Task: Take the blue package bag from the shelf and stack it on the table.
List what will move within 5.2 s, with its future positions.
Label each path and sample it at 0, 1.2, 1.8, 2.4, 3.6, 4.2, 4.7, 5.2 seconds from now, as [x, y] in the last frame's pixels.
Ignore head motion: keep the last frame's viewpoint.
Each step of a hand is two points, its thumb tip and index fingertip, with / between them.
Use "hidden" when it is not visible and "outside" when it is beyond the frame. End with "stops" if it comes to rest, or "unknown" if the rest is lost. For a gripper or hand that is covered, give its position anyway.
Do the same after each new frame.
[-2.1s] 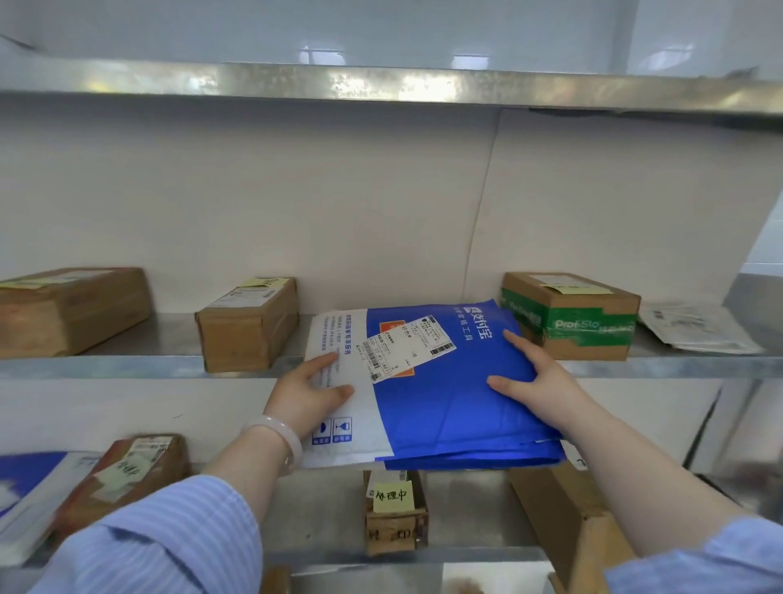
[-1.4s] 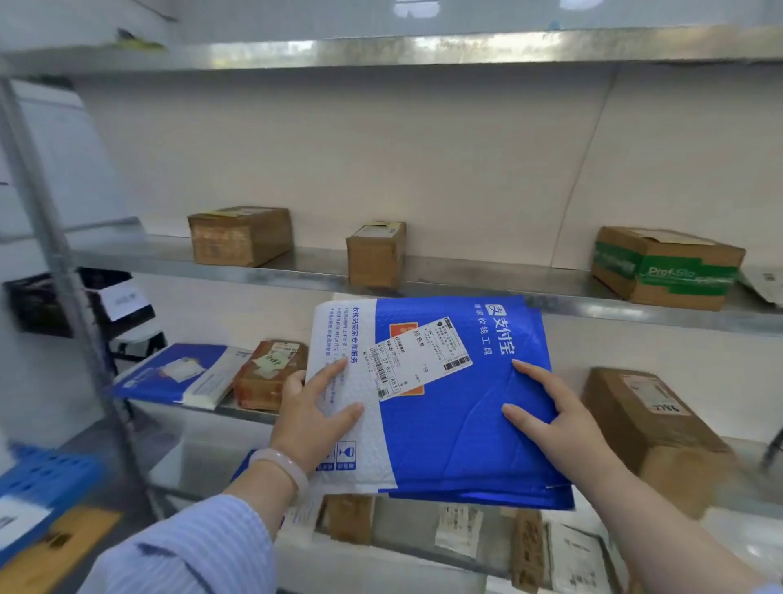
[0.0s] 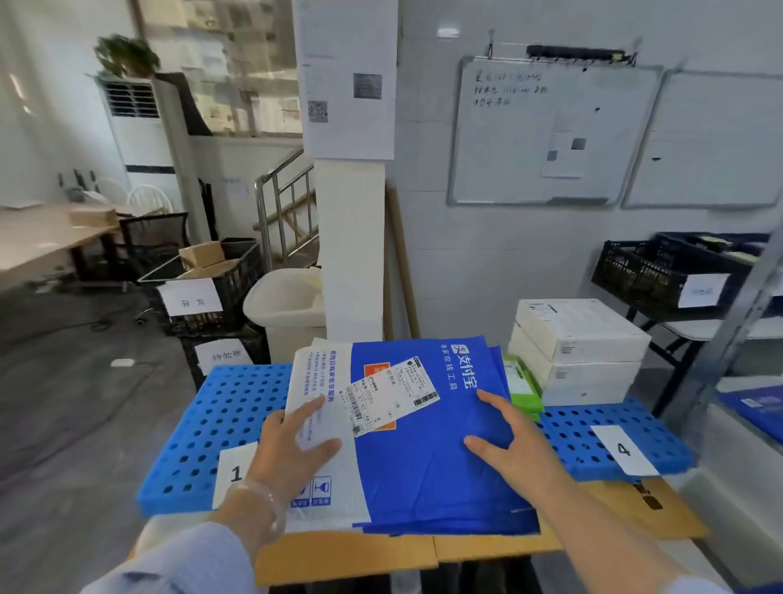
blue and white package bag stack: [404, 435] [355, 372] [357, 374] [355, 368] stops
left hand: [336, 434]/[323, 392] [307, 371]/[309, 358] [329, 381]/[323, 360] [434, 370]/[438, 340] unknown
right hand: [466, 437]/[477, 392] [390, 382]/[404, 354] [386, 380]/[392, 356] [446, 385]/[468, 351] unknown

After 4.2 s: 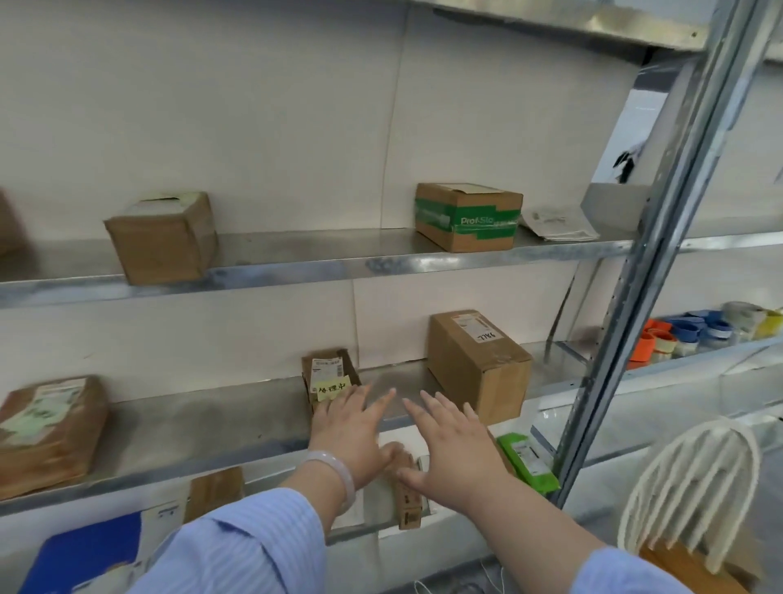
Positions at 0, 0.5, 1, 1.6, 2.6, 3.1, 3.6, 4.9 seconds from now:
left hand: [402, 434]/[394, 379] [228, 438]/[204, 387] outside outside outside outside outside unknown
right hand: [394, 461]/[404, 391] [220, 458]/[217, 388] outside outside outside outside outside unknown

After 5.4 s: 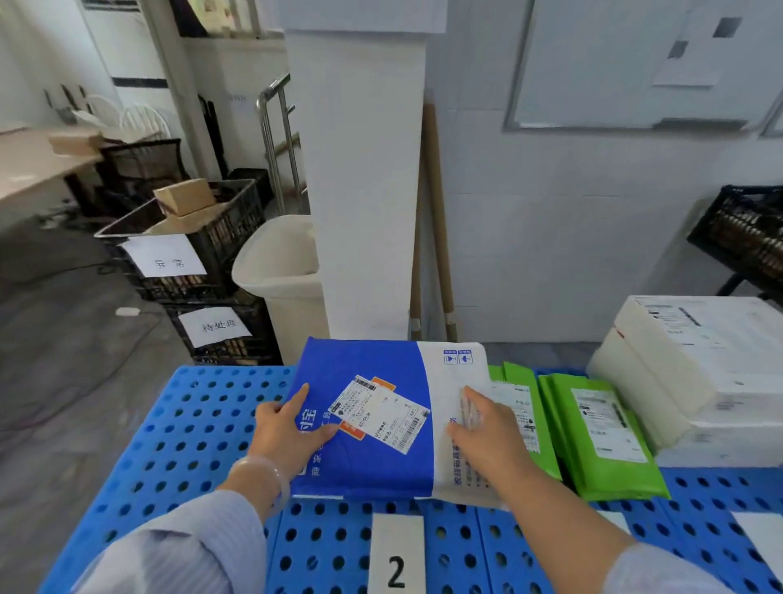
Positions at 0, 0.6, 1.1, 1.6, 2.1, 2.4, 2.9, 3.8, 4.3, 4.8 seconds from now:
blue and white package bag: [391, 419] [372, 414] [573, 564] stops
left hand: [335, 419]/[302, 380] [327, 427]/[298, 393] [508, 480]/[502, 408] outside unknown
right hand: [449, 421]/[467, 383] [422, 424]/[440, 388] [522, 497]/[553, 424] outside unknown

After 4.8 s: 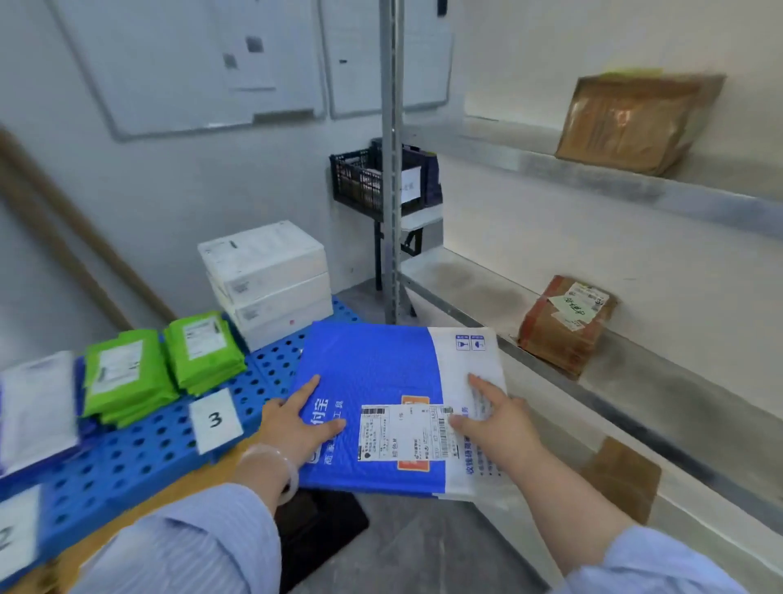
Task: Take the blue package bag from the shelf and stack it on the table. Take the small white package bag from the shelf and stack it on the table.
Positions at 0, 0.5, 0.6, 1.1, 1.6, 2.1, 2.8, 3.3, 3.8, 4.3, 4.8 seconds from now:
blue and white package bag: [398, 410] [75, 449] [17, 458] outside outside outside hidden hidden hidden hidden hidden
left hand: [348, 417]/[318, 370] outside outside outside outside outside [250, 315]/[262, 229] outside unknown
right hand: [451, 413]/[473, 370] [127, 436]/[167, 375] [72, 442]/[117, 379] outside/[14, 362] [5, 398]/[24, 365] outside [218, 341]/[273, 242] outside unknown

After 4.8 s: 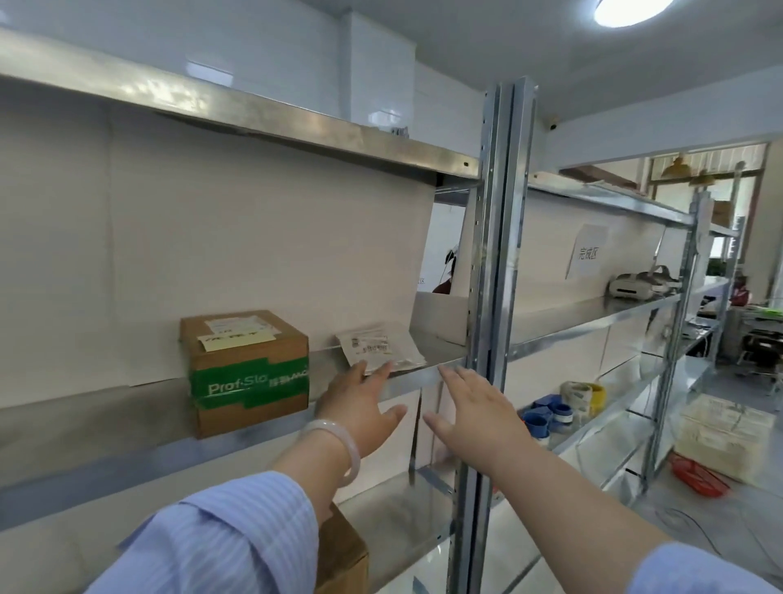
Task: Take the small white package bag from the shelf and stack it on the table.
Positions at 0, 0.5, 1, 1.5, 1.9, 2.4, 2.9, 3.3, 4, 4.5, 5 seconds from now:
left hand: [405, 399]/[388, 355] [382, 345]/[362, 326] [379, 343]/[352, 328] [385, 346]/[361, 326] [405, 360]/[377, 338] [424, 411]/[395, 379] [417, 445]/[384, 405] [408, 433]/[378, 394] [410, 410]/[382, 372] [408, 402]/[381, 366] [401, 406]/[376, 370]
right hand: [423, 406]/[442, 355] [403, 344]/[418, 323] [395, 342]/[401, 322] [404, 344]/[407, 328] [422, 362]/[422, 338] [440, 406]/[439, 369] [438, 444]/[436, 400] [426, 428]/[425, 385] [422, 402]/[421, 361] [418, 394]/[417, 357] [408, 396]/[407, 359]

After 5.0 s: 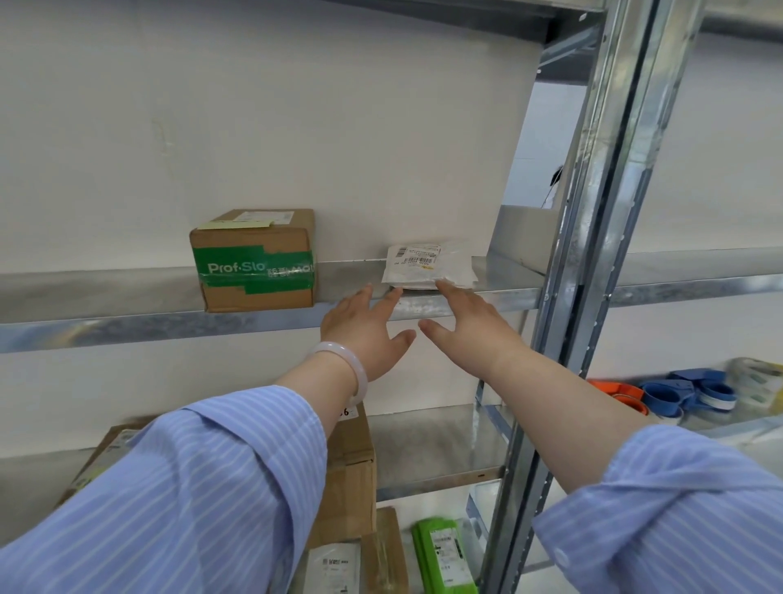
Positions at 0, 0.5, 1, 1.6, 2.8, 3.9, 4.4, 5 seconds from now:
left hand: [412, 325]/[396, 281] [376, 328]/[361, 280] [346, 347]/[335, 293] [368, 425]/[359, 369] outside/[429, 547] [444, 590]/[434, 560] [445, 593]/[430, 562] [449, 579]/[437, 556]
right hand: [422, 316]/[440, 275] [386, 315]/[403, 273] [352, 329]/[372, 283] [374, 416]/[393, 363] [434, 593]/[450, 543] [455, 569]/[464, 556] [454, 582]/[463, 559] [459, 565]/[473, 543]

